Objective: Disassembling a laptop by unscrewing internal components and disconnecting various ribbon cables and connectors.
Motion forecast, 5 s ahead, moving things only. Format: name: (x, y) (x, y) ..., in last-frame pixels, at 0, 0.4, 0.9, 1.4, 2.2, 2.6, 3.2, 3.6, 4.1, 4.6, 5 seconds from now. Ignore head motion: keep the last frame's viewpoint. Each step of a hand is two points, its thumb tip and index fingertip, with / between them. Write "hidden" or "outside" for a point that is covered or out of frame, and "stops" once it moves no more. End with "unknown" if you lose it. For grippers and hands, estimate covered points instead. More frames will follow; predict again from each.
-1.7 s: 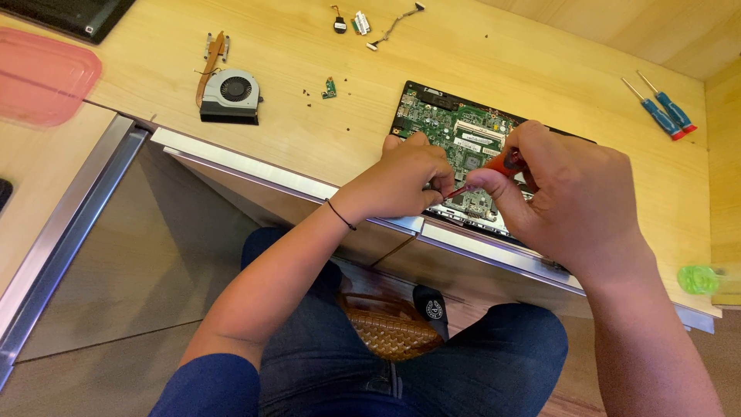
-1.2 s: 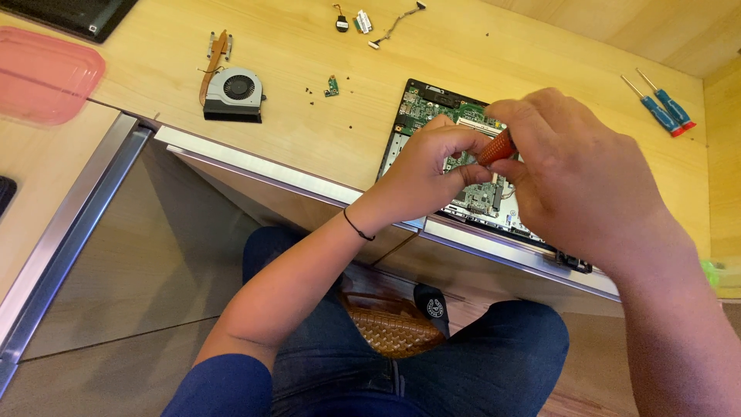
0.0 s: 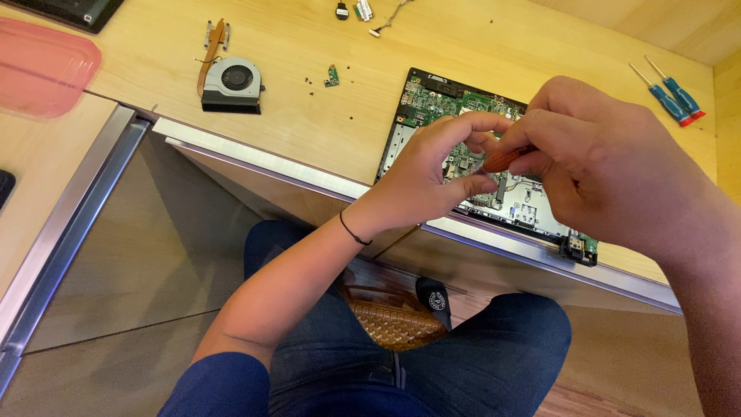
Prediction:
red-handled screwdriver: (493, 163) (493, 160) (496, 154) (506, 149) (493, 159) (491, 162) (491, 163) (479, 161) (482, 167) (484, 161) (487, 155)
left hand: (498, 186)/(510, 126) (494, 181)/(511, 121) (500, 178)/(507, 125) (487, 176)/(509, 121) (493, 182)/(508, 111) (484, 177)/(497, 92) (478, 172)/(494, 83) (485, 177)/(492, 92) (470, 182)/(498, 107) (460, 173)/(508, 103) (465, 172)/(498, 101)
right hand: (544, 155)/(502, 154) (500, 156)/(511, 139) (508, 145)/(507, 135) (495, 132)/(559, 146) (546, 132)/(554, 147) (543, 151)/(542, 150) (549, 159)/(488, 149) (542, 155)/(497, 151) (509, 155)/(492, 151) (548, 163)/(495, 156) (519, 140)/(480, 106)

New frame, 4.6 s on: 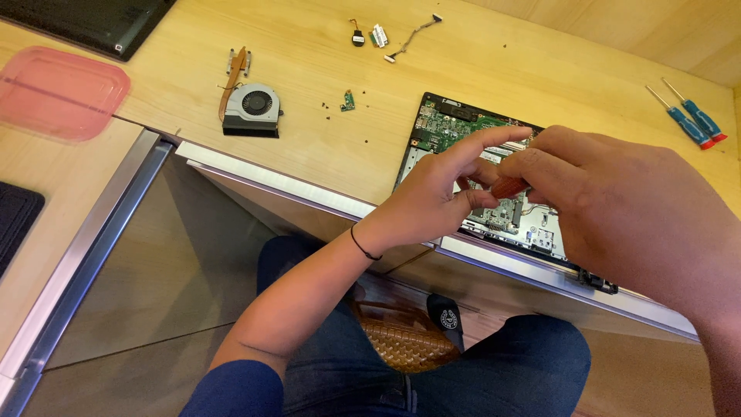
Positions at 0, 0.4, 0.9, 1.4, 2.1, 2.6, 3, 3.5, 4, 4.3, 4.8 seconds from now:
red-handled screwdriver: (500, 189) (503, 184) (501, 185) (501, 188) (728, 136) (716, 115) outside (708, 102) (677, 107) (671, 109) (671, 110)
tiny black screw: (505, 45) (505, 45) (505, 45) (505, 45) (505, 45) (505, 45) (517, 54) (536, 67) (561, 85) stops
left hand: (476, 200)/(524, 133) (481, 198)/(514, 130) (487, 200)/(506, 141) (372, 139)/(376, 130) (387, 146)/(394, 133) (500, 42)/(518, 39) (477, 37)/(496, 45) (549, 59)/(553, 60) (556, 81)/(551, 88) (562, 81)/(554, 90) (557, 85)/(553, 91)
right hand: (566, 193)/(512, 185) (536, 170)/(496, 136) (559, 168)/(507, 171) (489, 196)/(503, 162) (709, 126)/(698, 136) (718, 111)/outside outside (727, 95)/outside (690, 104)/outside (684, 106)/outside (680, 109)/outside

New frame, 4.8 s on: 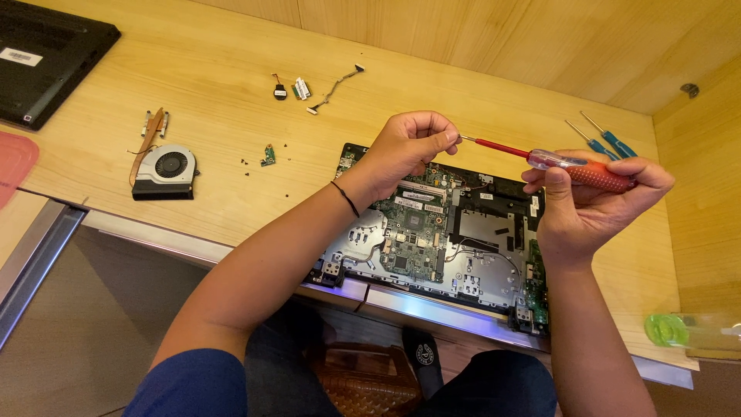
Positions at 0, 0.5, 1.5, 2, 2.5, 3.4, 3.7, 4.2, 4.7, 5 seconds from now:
red-handled screwdriver: (551, 162) (550, 163) (525, 170) (518, 161) (482, 137) (486, 137) stops
tiny black screw: (459, 136) (458, 143) (450, 181) (452, 180) hidden hidden hidden hidden hidden hidden
left hand: (455, 136)/(453, 142) (456, 142)/(454, 146) (434, 174)/(445, 179) (435, 178)/(449, 180) (441, 164)/(452, 157) (478, 153)/(484, 146) (480, 154)/(491, 133) (496, 165)/(480, 149) (480, 160)/(486, 149) (485, 157)/(485, 148)
right hand: (559, 160)/(613, 173) (558, 162)/(609, 169) (523, 164)/(567, 152) (510, 164)/(555, 131) (477, 127)/(488, 80) (481, 138)/(503, 100) (493, 141)/(516, 105) (485, 142)/(515, 115) (483, 148)/(520, 120) (499, 141)/(520, 117)

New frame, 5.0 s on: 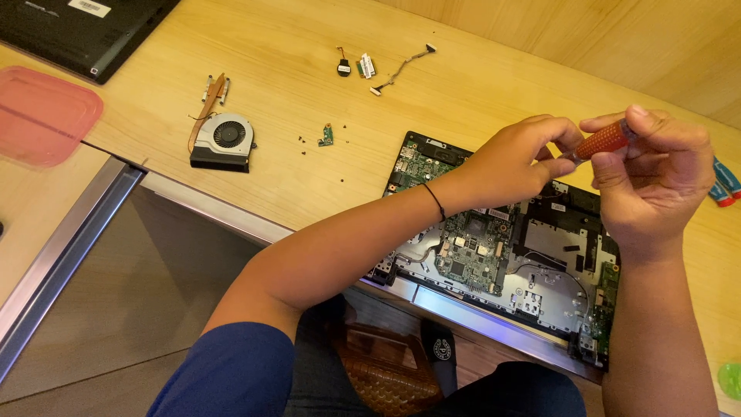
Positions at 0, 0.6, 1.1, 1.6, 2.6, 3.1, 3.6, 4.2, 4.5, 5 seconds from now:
red-handled screwdriver: (587, 148) (590, 150) (604, 138) (635, 132) (667, 135) (669, 143) (670, 151) (652, 154) (640, 150) (626, 143)
left hand: (573, 166)/(575, 156) (564, 168)/(571, 161) (340, 114)/(348, 109) (320, 127)/(332, 133) (519, 145)/(529, 145) (524, 147)/(526, 138) (516, 139)/(525, 143) (521, 148)/(527, 148) (519, 155)/(527, 152) (513, 160)/(520, 158)
right hand: (599, 151)/(636, 127) (593, 152)/(637, 128) (585, 146)/(652, 89) (619, 127)/(719, 85) (669, 128)/outside (657, 140)/outside (663, 154)/outside (635, 156)/outside (626, 150)/(731, 138) (616, 140)/(713, 121)

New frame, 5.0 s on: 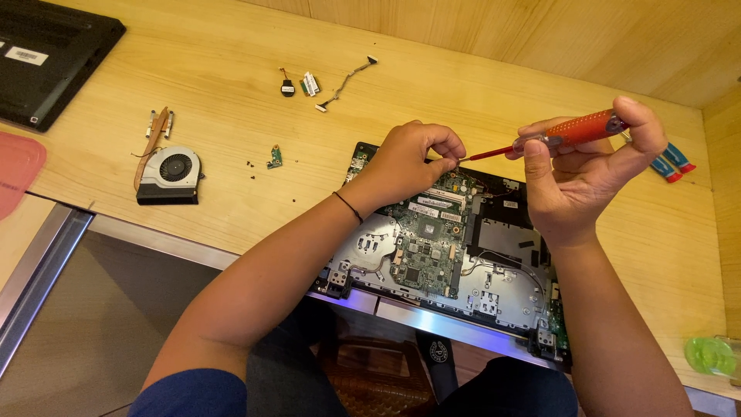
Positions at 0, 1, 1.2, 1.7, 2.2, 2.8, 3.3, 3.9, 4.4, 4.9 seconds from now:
red-handled screwdriver: (540, 140) (520, 144) stops
left hand: (455, 163)/(461, 160) (441, 167)/(450, 167) (443, 168)/(451, 169) (441, 170)/(446, 175) stops
right hand: (534, 137)/(607, 113) (507, 146)/(563, 111) (503, 145)/(557, 112) (508, 143)/(567, 112) (506, 144)/(564, 112) (506, 143)/(562, 112) (505, 144)/(560, 112) (509, 142)/(565, 112) stops

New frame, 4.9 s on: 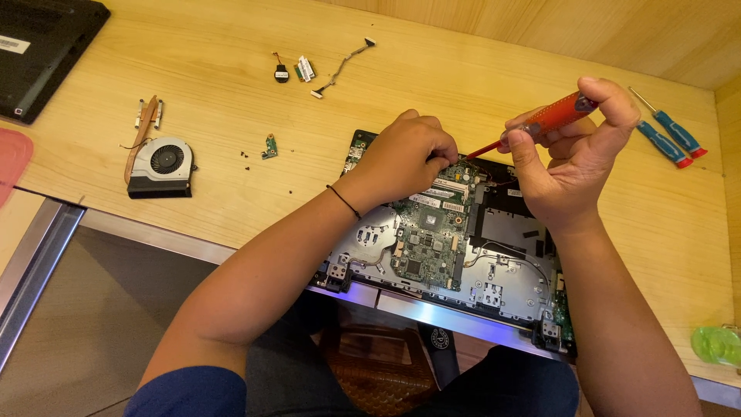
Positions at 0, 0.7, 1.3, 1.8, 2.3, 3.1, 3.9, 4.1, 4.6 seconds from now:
red-handled screwdriver: (529, 130) (528, 131) (527, 130) (511, 125) (502, 125) (501, 125) (496, 128) (502, 129) (507, 129)
left hand: (446, 160)/(453, 165) (444, 160)/(452, 165) (446, 161)/(453, 164) (450, 154)/(456, 148) (487, 145)/(493, 135) (489, 140)/(493, 135) (488, 146)/(484, 134) (490, 143)/(506, 112) (494, 148)/(497, 127)
right hand: (515, 129)/(578, 91) (514, 128)/(577, 94) (510, 130)/(572, 92) (507, 135)/(550, 81) (498, 132)/(530, 89) (502, 132)/(538, 109) (498, 137)/(525, 112) (501, 136)/(533, 112) (507, 136)/(546, 109)

